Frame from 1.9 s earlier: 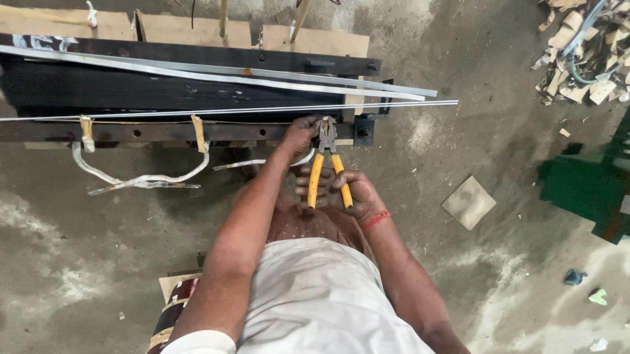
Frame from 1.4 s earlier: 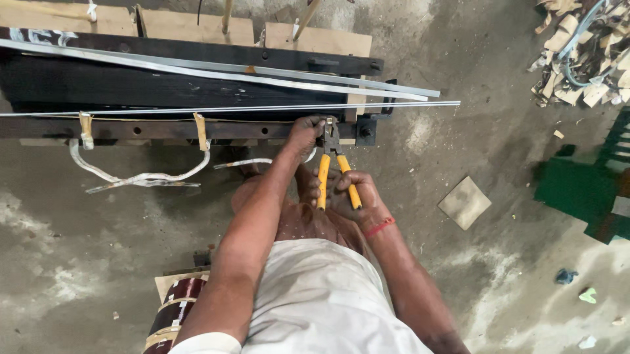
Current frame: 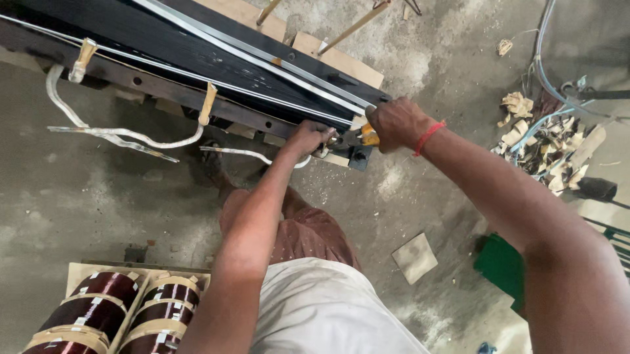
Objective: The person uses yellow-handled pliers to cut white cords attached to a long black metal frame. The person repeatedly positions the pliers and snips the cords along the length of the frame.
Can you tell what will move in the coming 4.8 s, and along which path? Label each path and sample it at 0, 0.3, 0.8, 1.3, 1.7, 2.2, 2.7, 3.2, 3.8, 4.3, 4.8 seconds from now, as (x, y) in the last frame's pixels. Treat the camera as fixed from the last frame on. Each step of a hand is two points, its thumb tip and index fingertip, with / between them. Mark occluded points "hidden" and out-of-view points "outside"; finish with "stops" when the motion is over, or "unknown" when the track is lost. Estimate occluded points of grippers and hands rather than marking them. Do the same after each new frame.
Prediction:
yellow-handled pliers: (362, 138) (365, 161) (366, 186) (286, 189) (257, 124) (263, 120) (270, 137) (249, 166) (245, 135) (251, 136) (270, 180)
left hand: (334, 128)/(334, 132) (336, 131)/(336, 139) (273, 126)/(274, 123) (212, 82)/(220, 88) (214, 97)/(219, 92) (218, 92)/(225, 96) (210, 93)/(214, 95) (208, 113)/(220, 129) (201, 132)/(196, 112) (203, 125)/(202, 114) (96, 91)/(88, 79)
right hand: (387, 143)/(383, 122) (382, 171)/(381, 153) (375, 203)/(383, 189) (279, 211)/(283, 194) (270, 142)/(274, 127) (275, 133)/(276, 115) (276, 153)/(278, 132) (254, 187)/(248, 182) (257, 147)/(261, 125) (258, 144)/(258, 126) (257, 199)/(266, 196)

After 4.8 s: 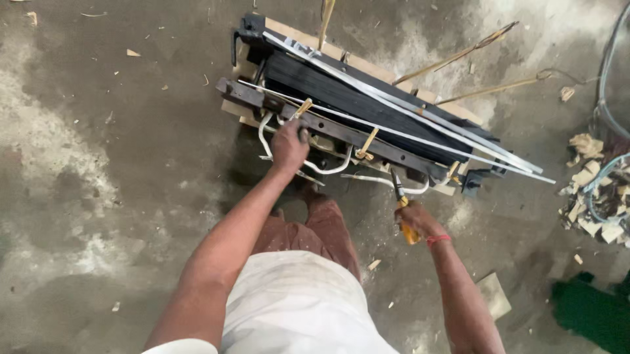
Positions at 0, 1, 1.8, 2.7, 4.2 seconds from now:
yellow-handled pliers: (403, 201) (316, 142) (320, 152) (321, 146) (341, 123)
left hand: (305, 131)/(301, 124) (316, 136)/(313, 149) (328, 130)/(326, 143) (333, 139)/(335, 150) (303, 99)/(306, 97)
right hand: (394, 216)/(396, 215) (318, 156)/(324, 144) (316, 164)/(325, 145) (314, 158)/(330, 149) (350, 138)/(359, 124)

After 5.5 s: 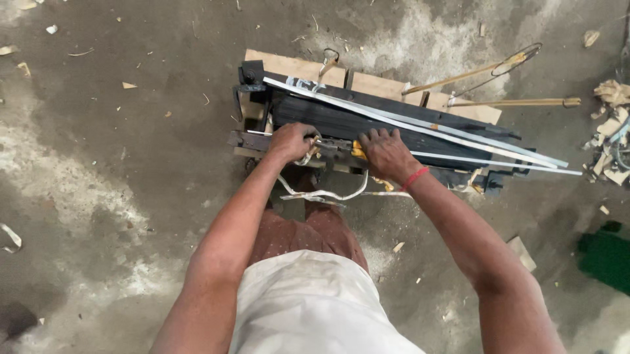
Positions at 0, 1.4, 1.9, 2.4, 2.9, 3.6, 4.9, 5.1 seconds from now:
yellow-handled pliers: (354, 148) (348, 168) (380, 134) (354, 177) (329, 192) (339, 177) (296, 197) (310, 184)
left hand: (313, 143)/(317, 136) (304, 174)/(295, 162) (301, 177)/(297, 173) (308, 174)/(300, 169) (304, 173)/(298, 163) (300, 172)/(296, 166) (298, 180)/(298, 187) (309, 169)/(308, 179)
right hand: (368, 164)/(365, 143) (349, 190)/(357, 171) (356, 173)/(370, 157) (336, 200)/(343, 187) (325, 206)/(334, 185) (351, 185)/(348, 170) (300, 217)/(279, 193) (325, 195)/(300, 178)

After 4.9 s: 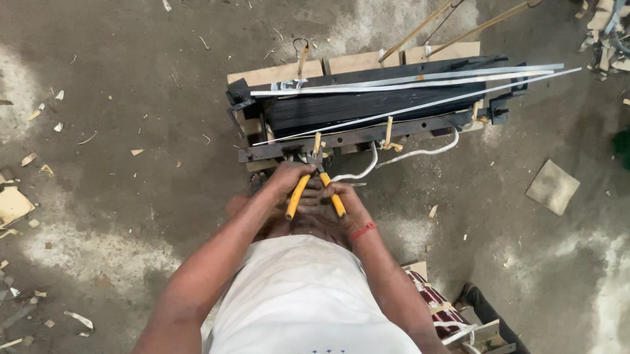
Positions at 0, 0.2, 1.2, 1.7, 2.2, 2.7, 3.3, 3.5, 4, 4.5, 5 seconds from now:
yellow-handled pliers: (317, 178) (325, 164) (328, 152) (324, 171) (327, 180) (325, 187) (321, 182) (323, 178) (331, 180) (331, 188) (355, 149)
left hand: (313, 166)/(315, 172) (320, 152)/(322, 162) (327, 148)/(336, 166) (326, 156)/(330, 177) (324, 181)/(328, 192) (329, 175)/(328, 184) (331, 169)/(319, 176) (333, 166)/(325, 174) (335, 165)/(336, 170) (309, 157)/(318, 172) (314, 154)/(309, 146)
right hand: (327, 194)/(300, 181) (342, 167)/(314, 161) (337, 147)/(318, 152) (332, 167)/(314, 170) (350, 202)/(310, 190) (334, 211)/(307, 197) (332, 191)/(311, 184) (329, 188)/(313, 178) (340, 193)/(326, 197) (345, 212)/(315, 202) (370, 151)/(368, 130)

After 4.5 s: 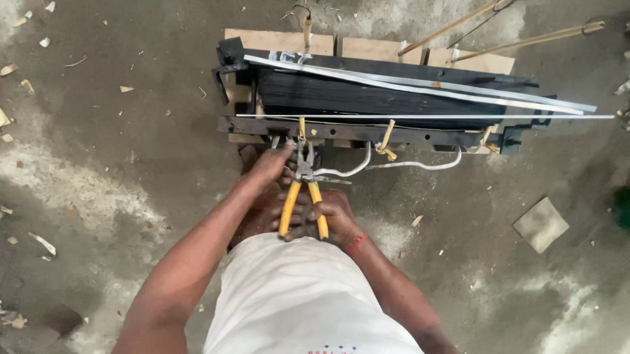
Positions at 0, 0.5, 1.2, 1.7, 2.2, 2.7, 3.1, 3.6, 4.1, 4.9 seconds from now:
yellow-handled pliers: (305, 185) (343, 148) (339, 147) (339, 150) (338, 117) (414, 153) (347, 264) (226, 300) (134, 315) outside
left hand: (294, 142)/(302, 161) (302, 140)/(298, 130) (306, 140)/(303, 124) (307, 145)/(308, 133) (307, 142)/(304, 128) (306, 147)/(298, 130) (304, 148)/(303, 139) (304, 139)/(309, 135) (315, 135)/(312, 139) outside
right hand: (313, 215)/(284, 195) (360, 154)/(363, 130) (354, 157)/(359, 135) (354, 164)/(356, 147) (359, 117)/(351, 102) (411, 170)/(422, 157) (340, 268)/(348, 265) (218, 288)/(212, 292) (140, 304)/(135, 298) outside

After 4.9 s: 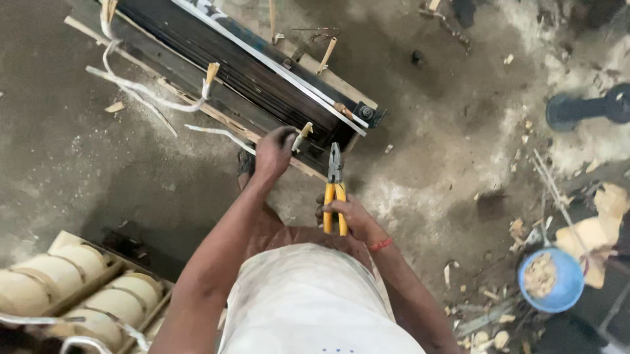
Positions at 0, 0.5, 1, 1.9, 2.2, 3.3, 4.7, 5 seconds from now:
yellow-handled pliers: (335, 187) (275, 146) (264, 135) (266, 131) (259, 130) (325, 117) (310, 160) (310, 154)
left hand: (293, 135)/(292, 127) (299, 127)/(299, 131) (297, 128)/(297, 131) (278, 140)/(303, 126) (279, 138)/(301, 125) (300, 142)/(307, 141) (198, 69)/(189, 55) (213, 76)/(210, 69)
right hand: (328, 208)/(321, 201) (260, 156)/(251, 145) (249, 128)/(252, 125) (245, 114)/(246, 111) (234, 122)/(238, 122) (340, 107)/(341, 103) (316, 190)/(332, 163) (317, 184)/(333, 151)

